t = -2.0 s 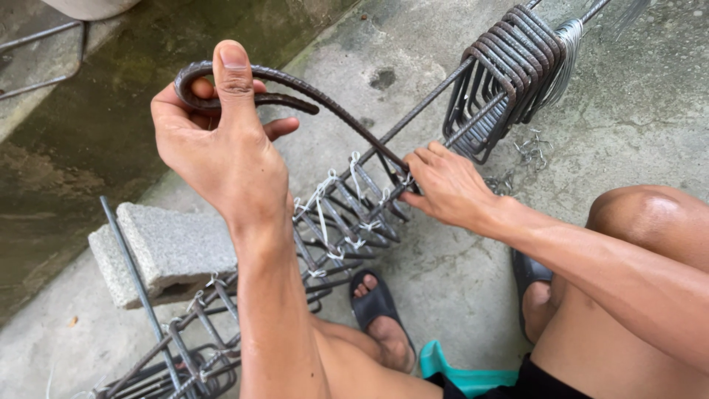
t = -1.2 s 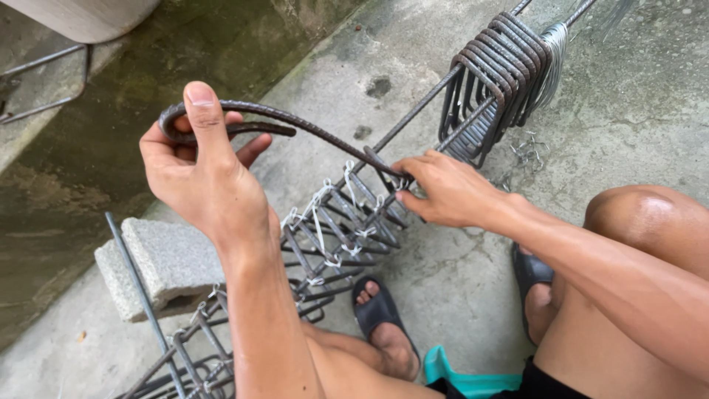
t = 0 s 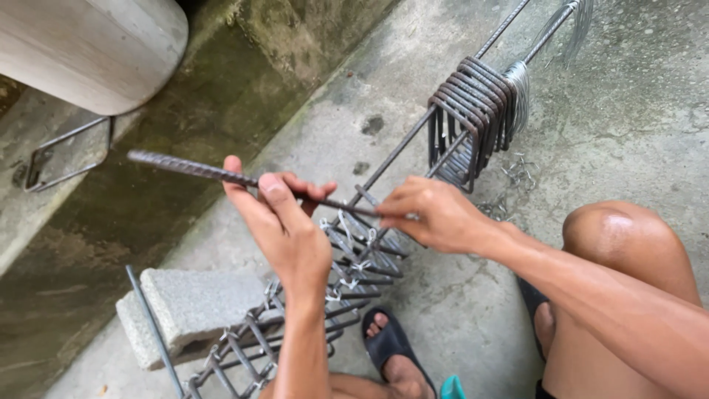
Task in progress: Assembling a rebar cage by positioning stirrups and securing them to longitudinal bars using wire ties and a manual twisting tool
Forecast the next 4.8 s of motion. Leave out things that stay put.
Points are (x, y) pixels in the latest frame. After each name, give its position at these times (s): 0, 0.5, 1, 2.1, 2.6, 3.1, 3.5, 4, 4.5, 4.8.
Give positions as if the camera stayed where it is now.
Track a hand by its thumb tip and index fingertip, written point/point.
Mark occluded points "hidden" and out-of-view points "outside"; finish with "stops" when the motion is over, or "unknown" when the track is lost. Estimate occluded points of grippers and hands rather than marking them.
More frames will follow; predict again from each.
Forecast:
rebar tying hook with looped handle: (249, 182) (289, 220) (298, 220) (296, 207) (295, 231) (296, 244) (307, 240) (285, 231) (279, 236) (279, 234)
left hand: (268, 180)/(234, 158) (316, 190)/(309, 189) (331, 197)/(330, 199) (320, 195)/(315, 203) (324, 212)/(323, 213) (325, 221)/(325, 219) (331, 221)/(324, 216) (295, 217)/(292, 211) (316, 210)/(315, 213) (319, 207)/(319, 212)
right hand: (381, 226)/(373, 215) (378, 215)/(373, 205) (375, 211)/(375, 209) (380, 212)/(388, 211) stops

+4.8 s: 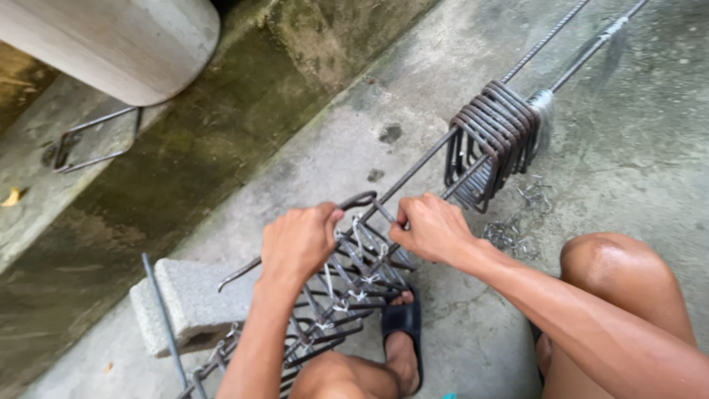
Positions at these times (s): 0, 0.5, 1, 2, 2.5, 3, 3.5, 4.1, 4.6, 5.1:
rebar tying hook with looped handle: (295, 237) (316, 214) (302, 232) (303, 235) (298, 239) (300, 221) (399, 256) (426, 306) (426, 188) (372, 200)
left hand: (337, 215)/(335, 218) (355, 200)/(347, 199) (339, 211)/(328, 218) (317, 226)/(310, 228) (325, 220)/(323, 227) (333, 199)/(316, 210) (422, 238)/(401, 270) (472, 347)/(445, 336) (430, 251)/(441, 235) (369, 248)/(394, 247)
right hand: (393, 228)/(405, 227) (391, 229)/(405, 227) (392, 229)/(404, 228) (397, 226)/(404, 228) (389, 227)/(405, 229) (387, 226)/(401, 226) (379, 219)/(389, 239) (401, 273)/(394, 273) (429, 131)/(416, 128) (564, 78)/(574, 95)

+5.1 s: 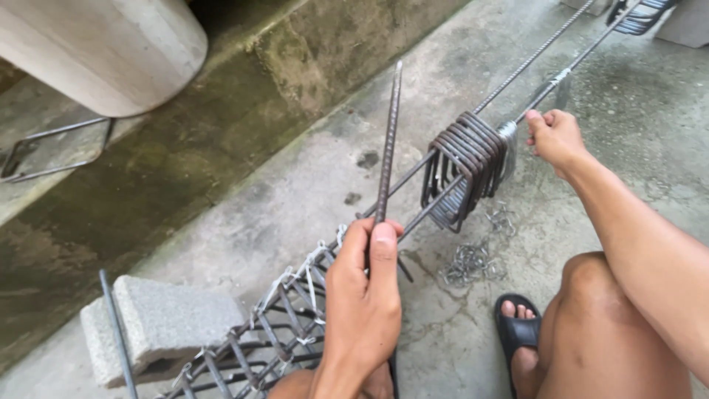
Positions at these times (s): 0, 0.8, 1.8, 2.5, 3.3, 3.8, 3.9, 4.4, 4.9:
rebar tying hook with looped handle: (384, 188) (339, 195) (325, 191) (365, 198) (402, 209) (402, 208) (402, 210) (422, 216) (408, 211)
thin silver tie wire: hidden hidden (474, 95) (463, 114) (454, 159) (455, 159) (454, 169) (468, 182) (463, 173)
left hand: (383, 231)/(401, 235) (359, 226)/(363, 250) (345, 212)/(351, 198) (383, 222)/(394, 222) (418, 233)/(429, 235) (428, 239)/(428, 251) (426, 238)/(425, 254) (439, 248)/(443, 259) (429, 242)/(434, 250)
right hand: (528, 111)/(537, 125) (513, 119)/(518, 126) (481, 99)/(472, 113) (472, 104)/(430, 114) (489, 107)/(452, 137) (493, 105)/(447, 137) (491, 98)/(449, 137) (489, 112)/(481, 146) (497, 104)/(452, 150)

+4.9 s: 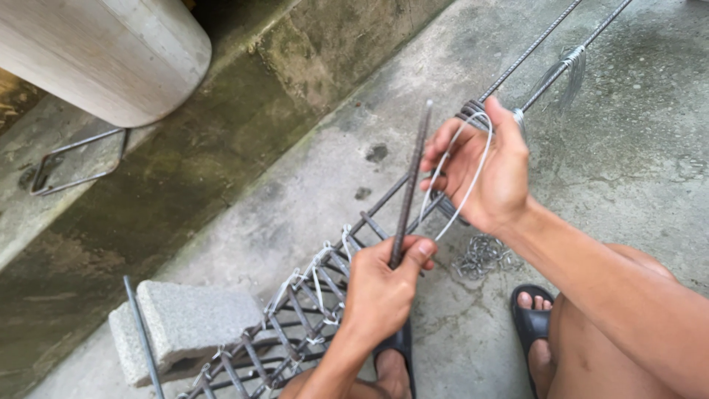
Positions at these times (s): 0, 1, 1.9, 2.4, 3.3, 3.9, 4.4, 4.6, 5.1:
rebar tying hook with looped handle: (405, 213) (436, 217) (443, 222) (404, 213) (401, 209) (386, 207) (381, 207) (381, 204) (367, 197)
thin silver tie wire: (459, 172) (468, 182) (482, 191) (458, 177) (448, 162) (422, 159) (412, 157) stops
left hand: (428, 244)/(434, 251) (449, 251)/(450, 269) (454, 254)/(453, 278) (426, 242)/(433, 256) (426, 236)/(438, 248) (410, 236)/(423, 253) (402, 232)/(416, 246) (401, 231)/(416, 237) (387, 218)/(399, 219)
right hand: (490, 99)/(444, 150) (478, 135)/(473, 180) (501, 122)/(502, 153) (489, 85)/(468, 127) (467, 111)/(439, 106) (418, 226)/(404, 213) (409, 193)/(391, 184) (401, 191)/(393, 182) (399, 182)/(393, 173)

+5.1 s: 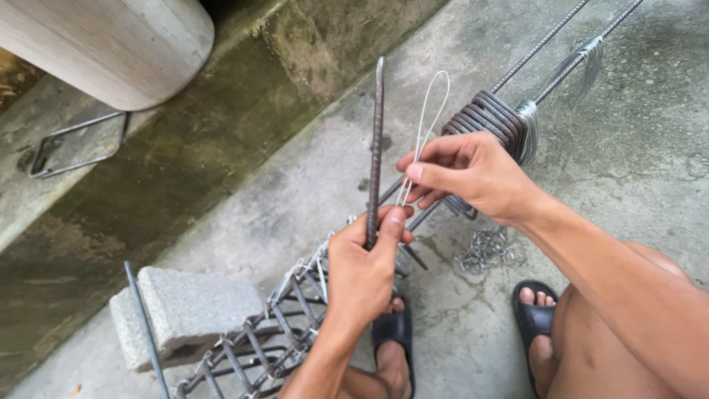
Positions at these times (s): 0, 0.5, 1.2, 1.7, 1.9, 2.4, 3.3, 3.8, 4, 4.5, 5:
rebar tying hook with looped handle: (374, 188) (370, 191) (372, 189) (375, 190) (394, 193) (379, 194) (414, 201) (383, 195) (382, 196) (370, 194) (359, 209)
thin silver tie wire: (421, 144) (420, 149) (420, 152) (418, 150) (417, 153) (425, 157) (466, 171) (436, 160) (432, 161) (420, 174) (404, 203)
left hand: (394, 211)/(406, 212) (400, 214)/(400, 213) (405, 213)/(398, 212) (396, 217)/(393, 219) (393, 219)/(397, 223) (409, 224)/(411, 228) (435, 251)/(447, 256) (407, 230)/(412, 232) (404, 227)/(412, 232) (399, 227)/(401, 237) (389, 230)/(391, 242)
right hand: (408, 174)/(401, 164) (410, 165)/(403, 158) (410, 168)/(402, 158) (407, 166)/(402, 158) (408, 166)/(404, 159) (430, 134)/(405, 126) (496, 126)/(472, 122) (440, 131)/(430, 119) (434, 128)/(431, 119) (419, 144)/(416, 135) (395, 183)/(392, 182)

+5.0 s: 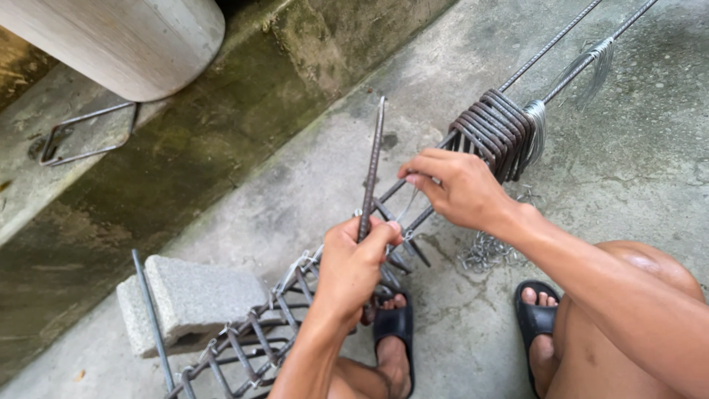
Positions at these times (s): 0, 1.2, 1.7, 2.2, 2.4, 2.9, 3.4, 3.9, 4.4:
rebar tying hook with looped handle: (368, 202) (330, 226) (321, 236) (312, 225) (317, 228) (320, 241) (321, 272) (325, 272) (341, 276)
thin silver tie wire: (412, 197) (410, 190) (401, 195) (395, 197) (393, 199) (389, 199) (390, 187) (387, 190) (371, 188)
left hand: (397, 223)/(398, 235) (342, 225)/(338, 208) (332, 234)/(335, 229) (319, 218)/(318, 217) (323, 226)/(326, 224) (330, 242)/(334, 245) (327, 270)/(329, 254) (335, 266)/(337, 251) (348, 273)/(364, 275)
right hand: (404, 177)/(400, 176) (399, 178)/(397, 169) (392, 190)/(392, 185) (388, 187)/(386, 185) (386, 188)/(385, 184) (388, 189)/(381, 190) (395, 179)/(389, 177) (393, 183)/(387, 182) (370, 181)/(364, 176)

